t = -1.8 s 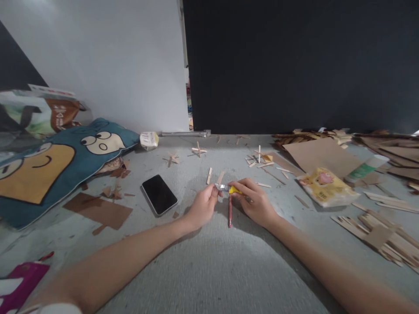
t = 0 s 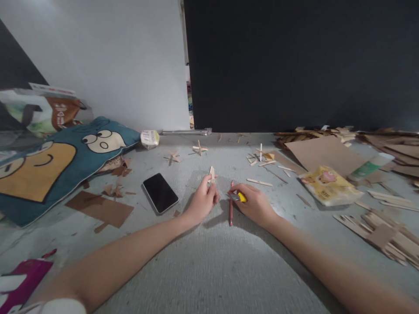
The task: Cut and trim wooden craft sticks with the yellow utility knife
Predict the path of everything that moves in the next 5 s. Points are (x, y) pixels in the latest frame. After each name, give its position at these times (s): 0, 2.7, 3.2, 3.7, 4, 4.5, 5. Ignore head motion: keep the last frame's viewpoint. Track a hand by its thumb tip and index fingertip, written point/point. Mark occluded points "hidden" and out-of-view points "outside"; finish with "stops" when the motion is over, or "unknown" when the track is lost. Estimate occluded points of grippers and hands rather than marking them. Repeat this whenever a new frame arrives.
yellow utility knife: (238, 197) outside outside outside (243, 195) (250, 190) (244, 190)
short wooden craft stick: (212, 175) (209, 158) (207, 158) (210, 159) (212, 170) (221, 174) (218, 173)
left hand: (218, 181)/(220, 181) (213, 162)/(214, 160) (212, 161)/(211, 161) (213, 163)/(213, 164) (218, 174)/(217, 176) (227, 180)/(224, 181) (224, 178)/(219, 184)
right hand: (236, 198)/(230, 194) outside unknown

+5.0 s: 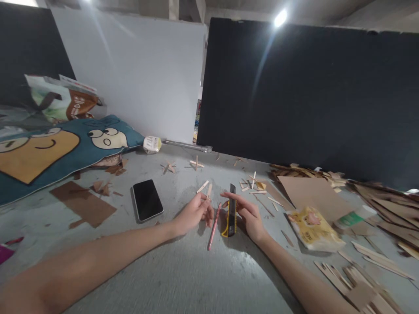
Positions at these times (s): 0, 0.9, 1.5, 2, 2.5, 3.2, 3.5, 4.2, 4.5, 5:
yellow utility knife: (231, 215) (229, 219) (247, 220) (246, 224) (248, 219) (251, 213) (251, 214) (248, 217) (256, 210) (257, 211)
short wooden craft stick: (209, 192) (210, 192) (221, 211) (222, 211) (223, 213) (218, 220) (218, 222) (215, 222) (227, 211) (223, 211)
left hand: (213, 199)/(207, 204) (214, 199)/(204, 199) (222, 211)/(212, 214) (224, 213)/(215, 214) (224, 216)/(216, 221) (226, 215)/(219, 218) (224, 214)/(218, 221) (222, 213)/(216, 222) (224, 218)/(215, 223) (217, 201)/(218, 214)
right hand: (236, 211)/(223, 197) (223, 211)/(222, 205) (226, 206)/(228, 208) (225, 206)/(228, 208) (223, 208)/(228, 209) (226, 205)/(228, 210) (224, 204)/(227, 209) (224, 207)/(225, 212) (234, 199)/(236, 204) (232, 197)/(236, 208)

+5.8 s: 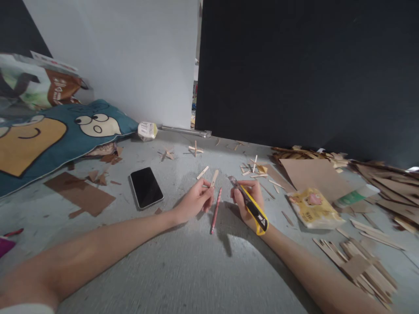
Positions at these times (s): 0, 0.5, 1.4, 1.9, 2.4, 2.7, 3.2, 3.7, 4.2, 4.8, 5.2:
yellow utility knife: (252, 208) (251, 211) (234, 213) (235, 216) (233, 213) (234, 211) (235, 206) (239, 209) (254, 213) (233, 207) (240, 189)
short wooden craft stick: (214, 179) (215, 180) (222, 189) (222, 190) (221, 190) (222, 191) (221, 188) (215, 180) stops
left hand: (217, 187)/(211, 191) (219, 188)/(210, 189) (222, 197)/(219, 196) (223, 195)/(215, 196) (222, 199)/(216, 198) (226, 198)/(214, 200) (221, 195)/(215, 197) (218, 188)/(216, 187) (218, 189)/(214, 188) (216, 184)/(211, 186) (215, 184)/(215, 185)
right hand: (235, 191)/(238, 186) (231, 197)/(230, 190) (219, 198)/(214, 196) (221, 199)/(220, 202) (221, 200)/(220, 200) (221, 198)/(221, 203) (222, 196)/(221, 198) (230, 193)/(224, 187) (237, 196)/(232, 190) (226, 196)/(221, 185) (239, 186)/(241, 169)

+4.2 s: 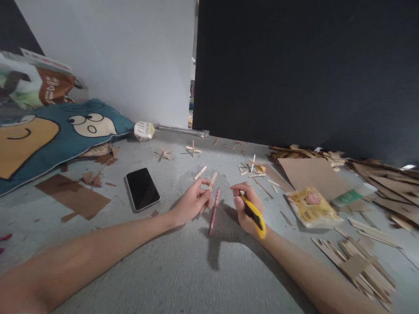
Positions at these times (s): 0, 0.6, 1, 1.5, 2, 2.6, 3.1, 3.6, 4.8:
yellow utility knife: (252, 215) (231, 208) (238, 189) (231, 196) (224, 197) stops
short wooden craft stick: (213, 181) (209, 181) (211, 181) (214, 190) (209, 189) stops
left hand: (216, 189)/(212, 189) (213, 185)/(209, 187) (212, 185)/(213, 186) (221, 199)/(219, 189) (219, 199)/(211, 187) (219, 201)/(214, 185) (219, 200)/(214, 187) (219, 200)/(218, 191) (216, 202)/(222, 183)
right hand: (235, 197)/(230, 191) (224, 197)/(218, 186) (237, 186)/(239, 170) (226, 197)/(221, 192) (228, 196)/(217, 196) (227, 196)/(217, 196) (226, 196)/(218, 196) (227, 197)/(216, 195) (226, 196)/(214, 193)

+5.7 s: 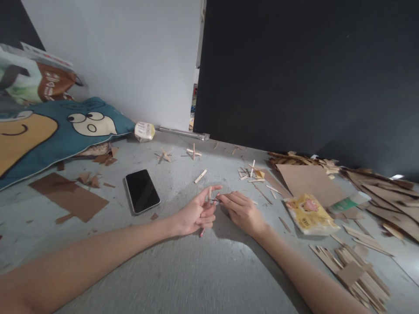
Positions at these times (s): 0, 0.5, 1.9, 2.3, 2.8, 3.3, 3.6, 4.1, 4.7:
left hand: (217, 210)/(223, 188) (218, 208)/(224, 189) (217, 209)/(223, 189) (217, 208)/(223, 188) (221, 210)/(221, 192) (221, 202)/(222, 192) (222, 203)/(222, 194) (221, 204)/(220, 195) (221, 203)/(220, 197)

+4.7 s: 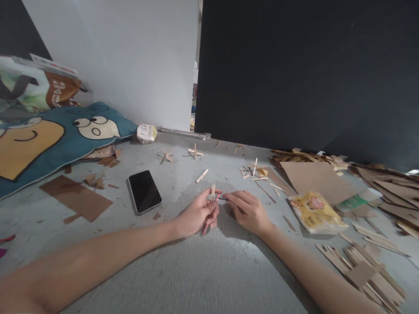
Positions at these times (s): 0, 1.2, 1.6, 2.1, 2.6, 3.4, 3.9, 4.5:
left hand: (222, 202)/(222, 196) (224, 209)/(225, 191) (223, 213)/(221, 196) (223, 219)/(224, 197) (222, 216)/(221, 198) (220, 221)/(225, 189) (223, 218)/(227, 190) (224, 213)/(226, 192)

